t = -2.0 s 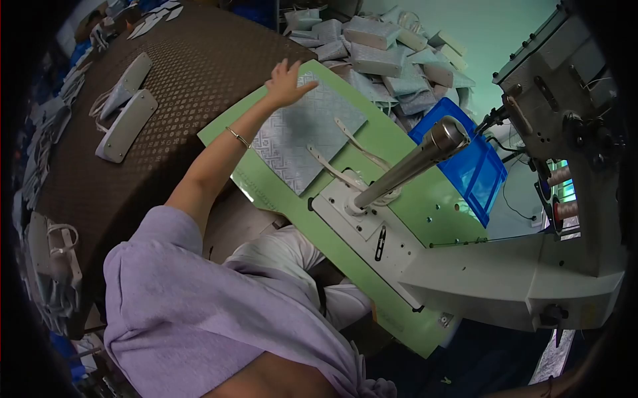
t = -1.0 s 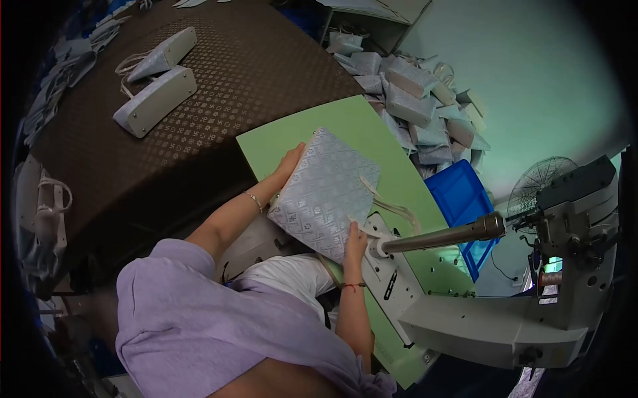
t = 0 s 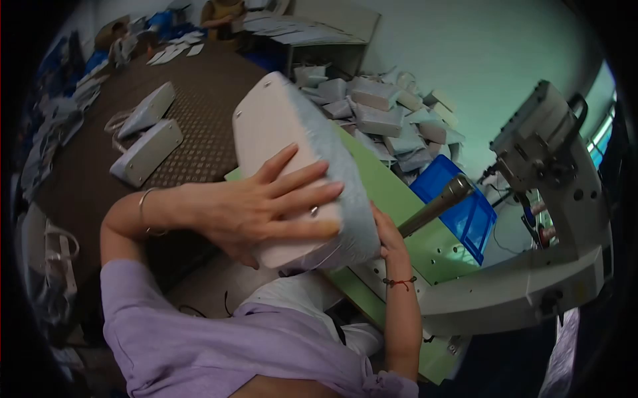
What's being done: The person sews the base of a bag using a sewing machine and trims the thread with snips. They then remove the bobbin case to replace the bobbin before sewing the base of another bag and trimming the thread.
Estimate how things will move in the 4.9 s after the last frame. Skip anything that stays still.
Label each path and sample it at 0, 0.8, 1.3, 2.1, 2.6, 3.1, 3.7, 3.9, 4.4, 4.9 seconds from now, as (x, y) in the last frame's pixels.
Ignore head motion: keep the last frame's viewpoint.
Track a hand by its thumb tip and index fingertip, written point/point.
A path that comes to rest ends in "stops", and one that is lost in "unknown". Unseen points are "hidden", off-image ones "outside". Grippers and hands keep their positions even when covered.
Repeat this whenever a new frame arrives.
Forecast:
silver patterned handbag with white base: (304, 174) (282, 198) (303, 219) (347, 244) (345, 244) (339, 242) (344, 238) (346, 236) (342, 235) (300, 230)
black thread snips: (393, 284) (393, 284) (393, 284) (395, 282) (389, 278) (388, 273) (402, 274) (398, 274) (412, 265) (395, 270)
left hand: (258, 267)/(330, 234) (310, 251)/(358, 190) (301, 267)/(378, 243) (335, 288)/(381, 250) (335, 288)/(381, 253) (333, 291)/(381, 256) (336, 289)/(380, 250) (335, 288)/(381, 250) (335, 286)/(384, 247) (333, 290)/(378, 245)
right hand: (376, 198)/(357, 200) (383, 238)/(396, 218) (389, 218)/(392, 213) (396, 283)/(399, 279) (379, 275)/(385, 267) (377, 270)/(383, 271) (386, 269)/(390, 272) (378, 268)/(387, 270) (396, 264)/(398, 270) (383, 264)/(387, 268)

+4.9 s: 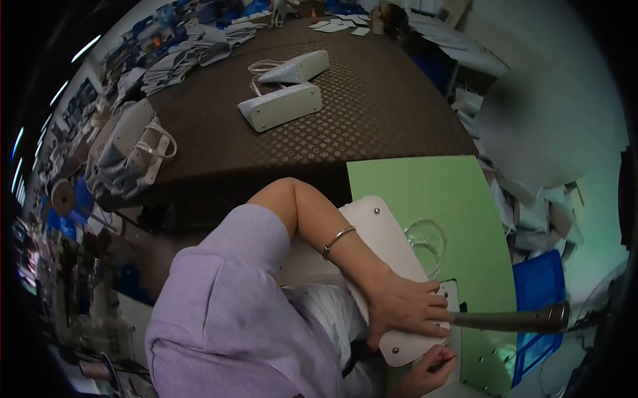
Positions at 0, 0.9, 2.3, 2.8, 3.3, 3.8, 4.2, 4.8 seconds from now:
silver patterned handbag with white base: (389, 274) (402, 290) (399, 294) (399, 304) (399, 314) (392, 317) (497, 320) (512, 285)
black thread snips: (442, 363) (458, 366) (446, 373) (411, 376) (421, 372) (416, 375) stops
left hand: (376, 345)/(447, 333) (385, 342)/(449, 333) (383, 340)/(447, 333) (377, 340)/(440, 352) (365, 336)/(426, 336) (267, 339)/(333, 333) (375, 372)/outside (506, 334)/(559, 337)
right hand: (438, 349)/(438, 355) (458, 354)/(452, 354) (443, 360)/(441, 362) (412, 361)/(419, 359) (420, 365)/(433, 366) (482, 344)/(482, 315) (536, 358)/(547, 331) (509, 342)/(503, 331)

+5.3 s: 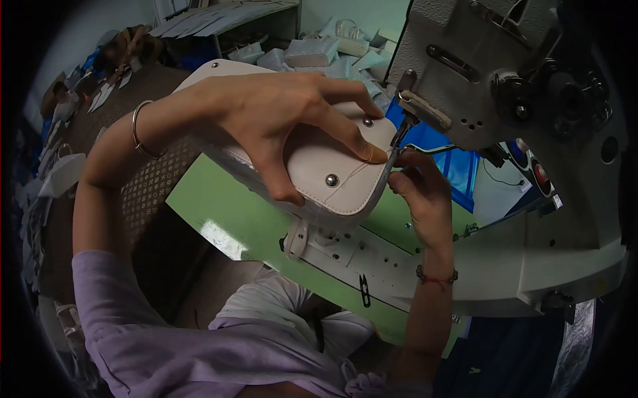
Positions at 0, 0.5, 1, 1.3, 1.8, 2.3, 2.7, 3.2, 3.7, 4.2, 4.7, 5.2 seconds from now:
silver patterned handbag with white base: (294, 144) (295, 147) (291, 145) (292, 138) (284, 132) (286, 133) (287, 137) (290, 135) (290, 137) (287, 142) (284, 139) (280, 137)
left hand: (288, 190)/(367, 159) (280, 195)/(364, 167) (281, 195)/(361, 167) (282, 189)/(362, 166) (288, 191)/(368, 167) (287, 194)/(369, 171) (287, 195)/(368, 172) (291, 196)/(370, 172) (291, 196)/(368, 172) (292, 205)/(367, 172) (292, 201)/(366, 168) (291, 199)/(366, 165)
right hand: (390, 176)/(394, 162) (403, 173)/(404, 169) (411, 172)/(410, 167) (393, 127)/(391, 117) unknown

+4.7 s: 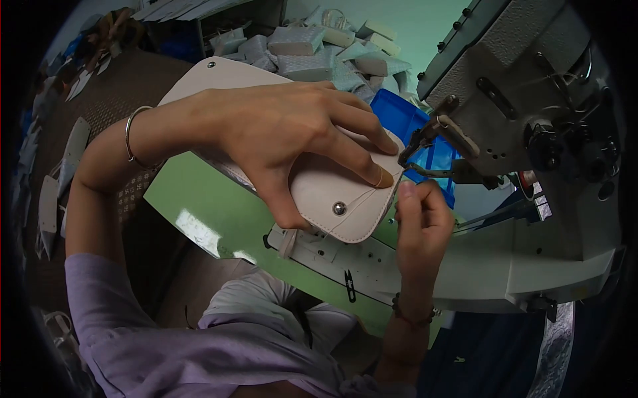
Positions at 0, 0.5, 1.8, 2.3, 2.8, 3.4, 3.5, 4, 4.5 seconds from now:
left hand: (298, 216)/(380, 185) (297, 214)/(380, 181) (300, 212)/(381, 179) (301, 210)/(379, 177) (301, 207)/(377, 174) (306, 201)/(374, 172) stops
right hand: (403, 186)/(404, 207) (379, 199)/(390, 216) (379, 195)/(390, 216) (381, 194)/(390, 218) (369, 209)/(386, 228) (364, 212)/(384, 228) (363, 212)/(385, 228) (369, 205)/(387, 222) (368, 209)/(385, 224)

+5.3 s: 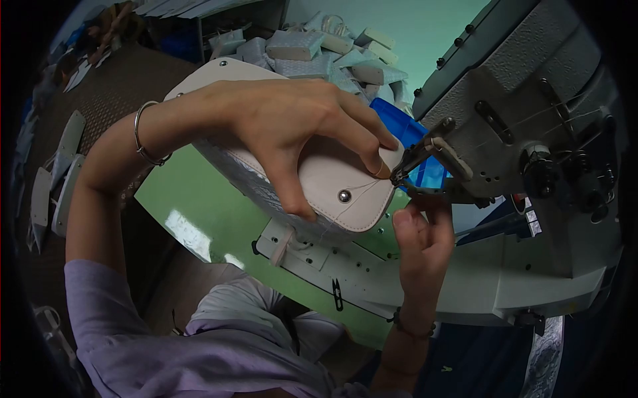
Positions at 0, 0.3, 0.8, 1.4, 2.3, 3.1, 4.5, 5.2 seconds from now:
silver patterned handbag with white base: (291, 147) (293, 141) (293, 144) (296, 147) (291, 150) (283, 152) (290, 203) (236, 245)
left hand: (303, 203)/(375, 172) (301, 202)/(374, 170) (301, 202)/(375, 174) (303, 201)/(372, 176) (307, 198)/(380, 170) (309, 200)/(369, 165) (326, 260)/(353, 151) (269, 288)/(288, 149)
right hand: (387, 215)/(401, 207) (437, 204)/(431, 169) (408, 206)/(411, 191) (362, 224)/(391, 203) (366, 239)/(395, 214) (611, 279)/(609, 275) (359, 290)/(373, 281) (390, 286)/(390, 272)

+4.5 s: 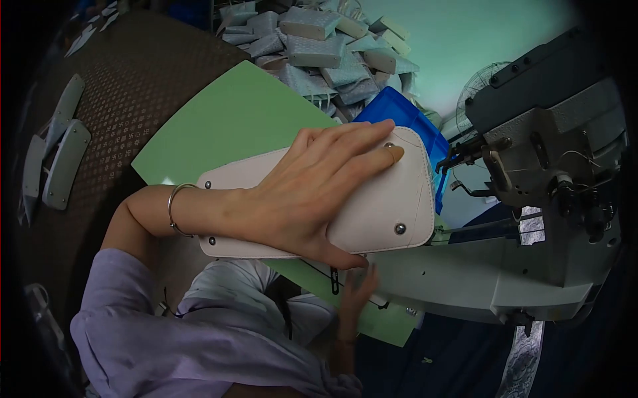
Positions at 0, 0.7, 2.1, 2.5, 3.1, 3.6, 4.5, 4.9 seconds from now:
silver patterned handbag with white base: (324, 194) (281, 243) hidden (247, 222) (273, 298) (294, 312) (290, 315) (287, 317)
black thread snips: (335, 281) hidden hidden (284, 293) (348, 316) (355, 339) (356, 341) (354, 345)
left hand: (350, 253)/(400, 152) (306, 285)/(372, 154) unknown
right hand: (358, 277)/(372, 269) (392, 277)/(392, 263) unknown

